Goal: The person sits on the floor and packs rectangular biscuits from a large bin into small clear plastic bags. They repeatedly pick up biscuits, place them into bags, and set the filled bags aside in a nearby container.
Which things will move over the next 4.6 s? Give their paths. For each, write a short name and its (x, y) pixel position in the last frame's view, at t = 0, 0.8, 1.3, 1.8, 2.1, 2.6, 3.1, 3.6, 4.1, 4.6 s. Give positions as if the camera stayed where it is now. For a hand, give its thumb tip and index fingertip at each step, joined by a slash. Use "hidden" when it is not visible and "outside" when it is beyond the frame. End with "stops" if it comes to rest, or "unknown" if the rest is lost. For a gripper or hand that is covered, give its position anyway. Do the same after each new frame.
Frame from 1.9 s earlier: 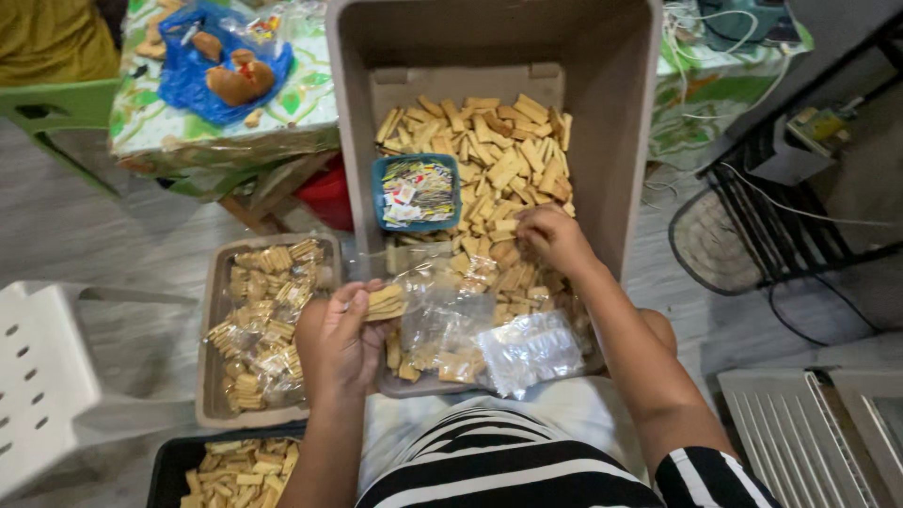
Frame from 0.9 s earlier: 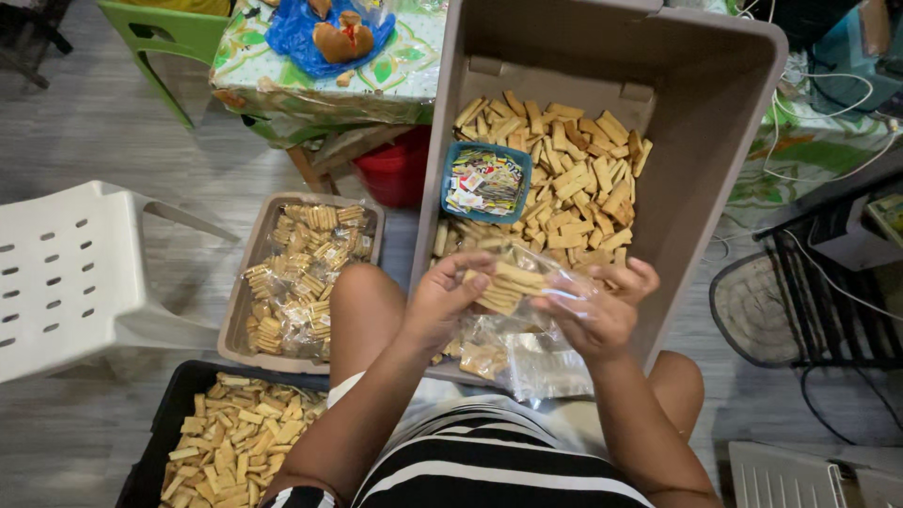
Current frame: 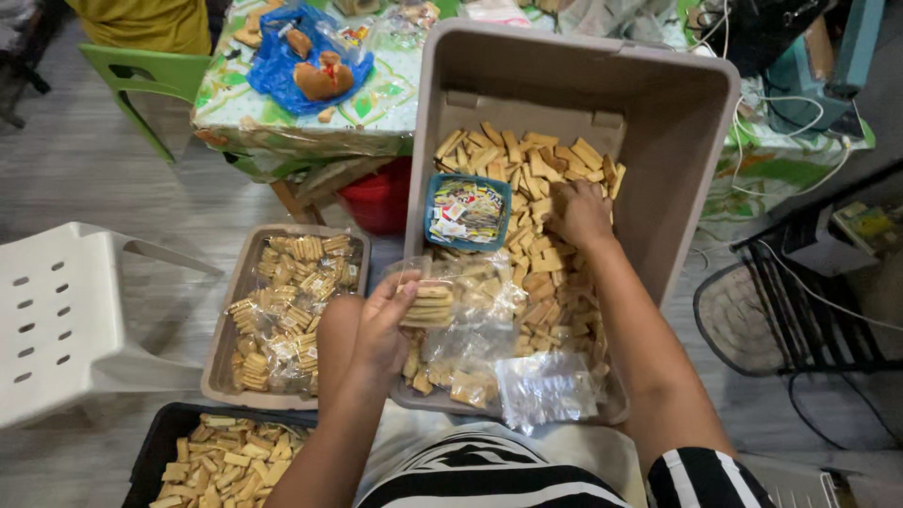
clear plastic bag of biscuits: (443, 296) (458, 290) (490, 315) (476, 303) (458, 294) (451, 288) (500, 307) (509, 320) (499, 322) (471, 301)
rectangular biscuit: hidden (554, 268) (492, 297) (456, 291) (437, 282) (426, 275) hidden hidden hidden hidden
rectangular biscuit: hidden hidden hidden hidden hidden (571, 237) (530, 290) (513, 303) (486, 312) (442, 287)
left hand: (410, 285)/(417, 275) (414, 273)/(427, 266) (467, 300)/(476, 283) (449, 296)/(454, 282) (426, 287)/(431, 277) (411, 279)/(420, 269) (467, 298)/(472, 282) (470, 292)/(482, 282) (496, 327)/(503, 302) (450, 296)/(451, 275)
right hand: (549, 214)/(555, 186) (570, 280)/(571, 265) (518, 319)/(524, 305) (548, 305)/(537, 296) (555, 244)/(554, 230) (586, 252)/(587, 237) (544, 307)/(562, 302) (540, 321)/(548, 305) (520, 336)/(517, 321) (584, 189)/(589, 173)

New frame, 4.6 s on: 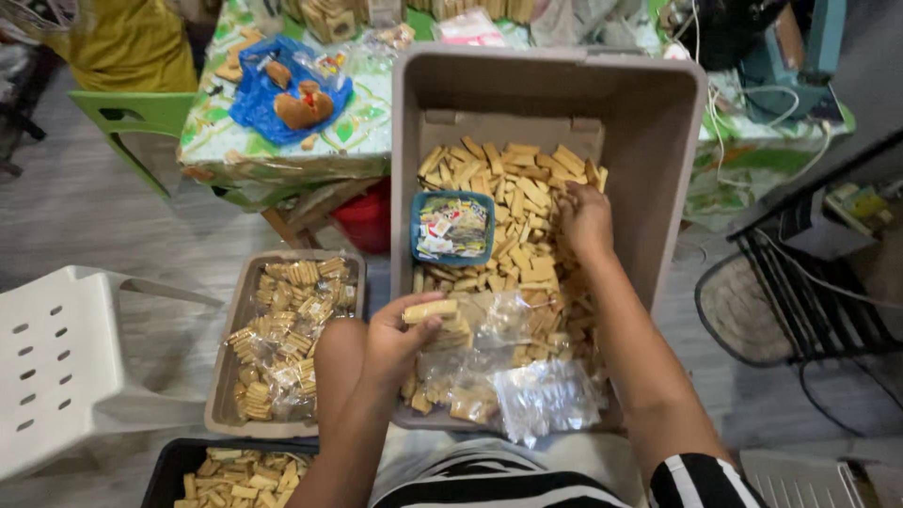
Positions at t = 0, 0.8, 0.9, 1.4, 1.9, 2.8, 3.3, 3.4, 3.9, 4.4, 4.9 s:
clear plastic bag of biscuits: (460, 322) (484, 332) (482, 342) (480, 341) (471, 340) (442, 331) (457, 353) (457, 356) (455, 363) (454, 368) (446, 374)
rectangular biscuit: (430, 310) (457, 305) (466, 310) hidden hidden hidden hidden hidden hidden hidden hidden
rectangular biscuit: hidden (512, 316) (501, 323) (470, 313) (445, 323) (415, 309) hidden hidden hidden hidden hidden
rectangular biscuit: hidden hidden hidden hidden hidden (548, 215) (518, 344) (506, 342) (492, 352) (468, 342) (462, 348)
left hand: (438, 319)/(439, 297) (463, 312)/(469, 294) (470, 319)/(479, 302) (475, 335)/(475, 294) (456, 341)/(438, 287) (424, 323)/(401, 278) (455, 340)/(443, 293) (462, 345)/(454, 296) (461, 343)/(455, 305) (479, 370)/(470, 311) (470, 382)/(472, 329)
right hand: (566, 200)/(569, 185) (535, 333)/(547, 318) (525, 336)/(533, 323) (500, 334)/(505, 321) (510, 335)/(511, 321) (550, 219)/(542, 211) (527, 355)/(535, 338) (519, 355)/(532, 344) (498, 375)/(510, 365) (495, 391)/(500, 375) (504, 376)/(511, 369)

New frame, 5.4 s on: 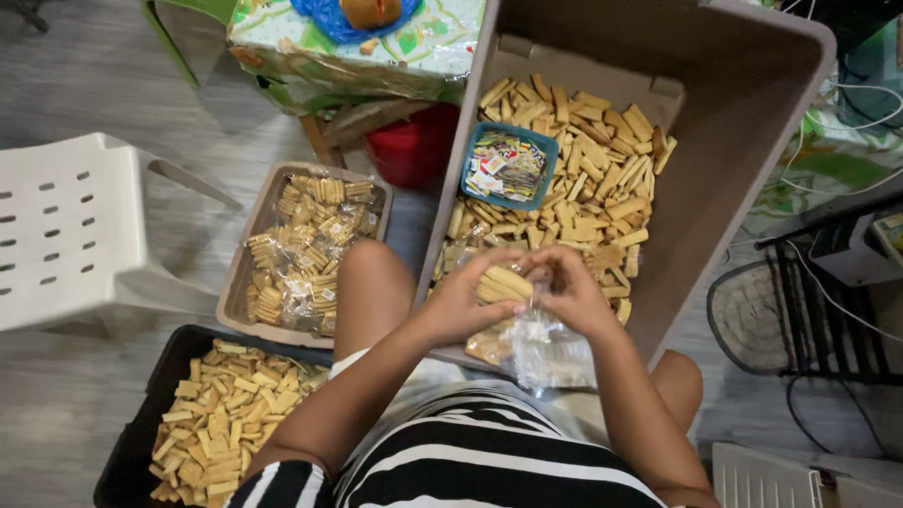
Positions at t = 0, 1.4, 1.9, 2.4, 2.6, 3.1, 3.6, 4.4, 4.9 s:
clear plastic bag of biscuits: (505, 292) (495, 265) (505, 283) (359, 246) (303, 270) (305, 246) stops
clear plastic bag: hidden hidden hidden (555, 268) (543, 270) (583, 262) (569, 295) (585, 278) (476, 243)
rectangular biscuit: (508, 279) (484, 241) hidden hidden hidden hidden hidden hidden hidden
left hand: (518, 309)/(515, 257) (487, 255)/(480, 231) (481, 276)/(478, 248) (339, 232)/(342, 225) (292, 242)/(291, 244) (485, 286)/(485, 261) (549, 313)/(544, 308) (556, 328)/(567, 306) (477, 248)/(482, 251)
right hand: (534, 293)/(538, 274) (516, 272)/(514, 263) (545, 276)/(540, 276) (595, 266)/(615, 244) (555, 283)/(566, 266) (619, 257)/(615, 247) (537, 321)/(562, 304) (542, 312)/(538, 294) (595, 241)/(590, 223)

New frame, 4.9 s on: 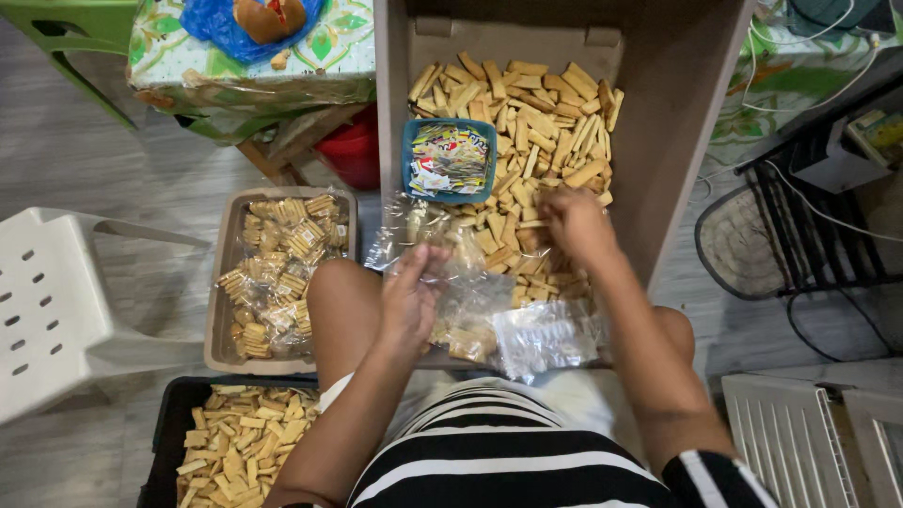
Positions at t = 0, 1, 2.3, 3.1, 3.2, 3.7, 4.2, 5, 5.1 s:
clear plastic bag: (420, 248) (407, 271) (462, 258) (494, 258) (486, 258) (442, 250) (439, 249) (470, 249) (478, 250)
small stack of biscuits: hidden hidden (470, 267) (475, 262) (470, 263) (415, 248) (418, 251) (435, 252) (446, 257)
left hand: (422, 253)/(429, 254) (402, 273)/(405, 270) (465, 266)/(451, 237) (469, 252)/(476, 243) (464, 253)/(471, 244) (405, 243)/(402, 231) (409, 246)/(406, 235) (425, 253)/(422, 232) (435, 257)/(434, 233)
right hand: (546, 219)/(538, 202) (537, 209)/(530, 190) (485, 293)/(495, 266) (487, 287)/(494, 262) (485, 293)/(488, 264) (590, 207)/(588, 169) (558, 186)/(565, 177) (555, 251)/(573, 236) (554, 255)/(576, 248)

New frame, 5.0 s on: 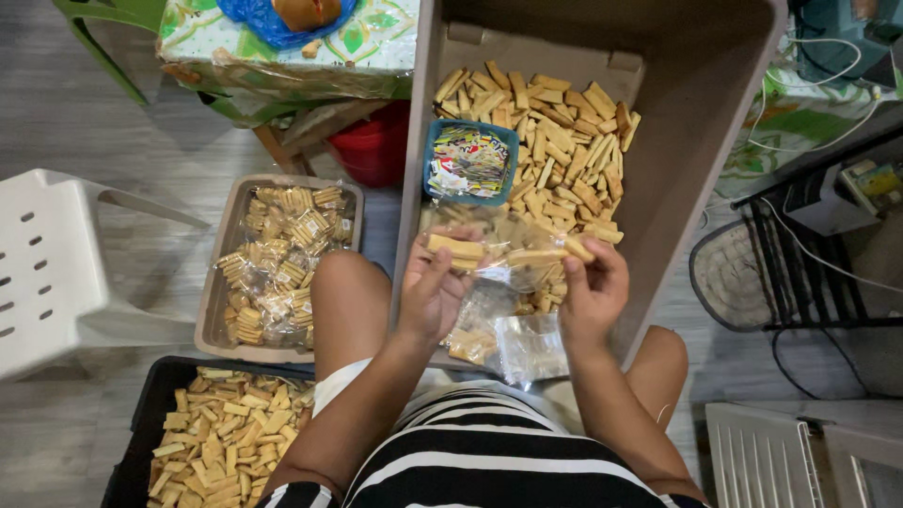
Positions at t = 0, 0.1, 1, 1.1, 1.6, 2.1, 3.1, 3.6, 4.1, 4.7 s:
clear plastic bag: (488, 251) (497, 253) (499, 261) (496, 263) (511, 266) (469, 248) (490, 270) (493, 286) (435, 239) (466, 251)
small stack of biscuits: (454, 251) (464, 257) (473, 259) (472, 264) (494, 281) hidden hidden hidden hidden hidden
rectangular biscuit: (536, 257) (538, 251) (496, 259) (505, 267) (498, 269) hidden hidden hidden hidden hidden
rectangular biscuit: (578, 250) (580, 254) (534, 267) (516, 270) (503, 253) (454, 241) hidden hidden hidden hidden
rectangular biscuit: hidden hidden hidden hidden hidden hidden (539, 265) (483, 271) (411, 223) hidden
left hand: (445, 252)/(443, 231) (454, 256)/(454, 233) (468, 260)/(468, 237) (480, 264)/(477, 241) (471, 268)/(485, 239) (442, 241)/(437, 230) (447, 251)/(456, 233) (480, 271)/(485, 254) (396, 237)/(393, 219) (417, 243)/(417, 227)
right hand: (570, 261)/(589, 247) (569, 264)/(591, 259) (544, 300)/(559, 282) (526, 307)/(536, 282) (529, 288)/(543, 246) (574, 268)/(556, 247) (563, 281)/(569, 265) (527, 295)/(511, 281) (544, 253)/(524, 237) (574, 257)/(584, 239)

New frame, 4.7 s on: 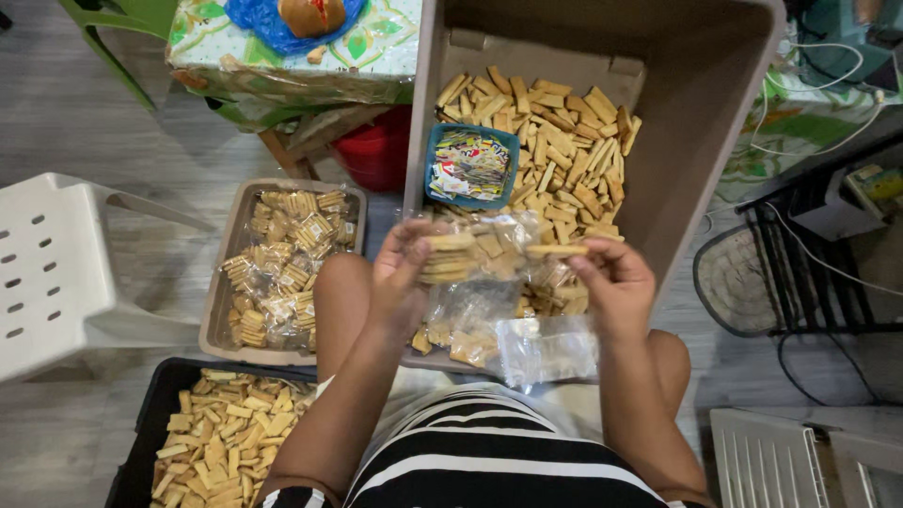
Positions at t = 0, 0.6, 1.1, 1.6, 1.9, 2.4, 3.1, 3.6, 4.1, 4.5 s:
clear plastic bag: (471, 253) (521, 279) (524, 293) (476, 263) (467, 268) (496, 283) (502, 290) (498, 259) (459, 256) (479, 259)
rectangular biscuit: (557, 250) (529, 269) (510, 287) (444, 252) (433, 245) (469, 255) hidden hidden hidden hidden
rectangular biscuit: hidden hidden hidden hidden (557, 197) (546, 272) (492, 264) (468, 242) (425, 230) (450, 234)
rectangular biscuit: hidden hidden hidden hidden hidden hidden hidden hidden (537, 205) (542, 252)
left hand: (423, 244)/(423, 229) (479, 259)/(486, 248) (512, 300)/(520, 277) (445, 262)/(447, 242) (430, 250)/(441, 238) (467, 259)/(478, 249) (499, 272)/(506, 259) (473, 262)/(468, 221) (427, 245)/(414, 209) (454, 252)/(440, 212)
right hand: (578, 260)/(588, 242) (550, 286)/(563, 278) (537, 303)/(546, 303) (531, 219)/(511, 204) (562, 211)/(550, 190) (577, 283)/(575, 267) (522, 282)/(527, 273) (583, 234)/(580, 239) (543, 220)/(545, 197) (563, 266)/(565, 251)

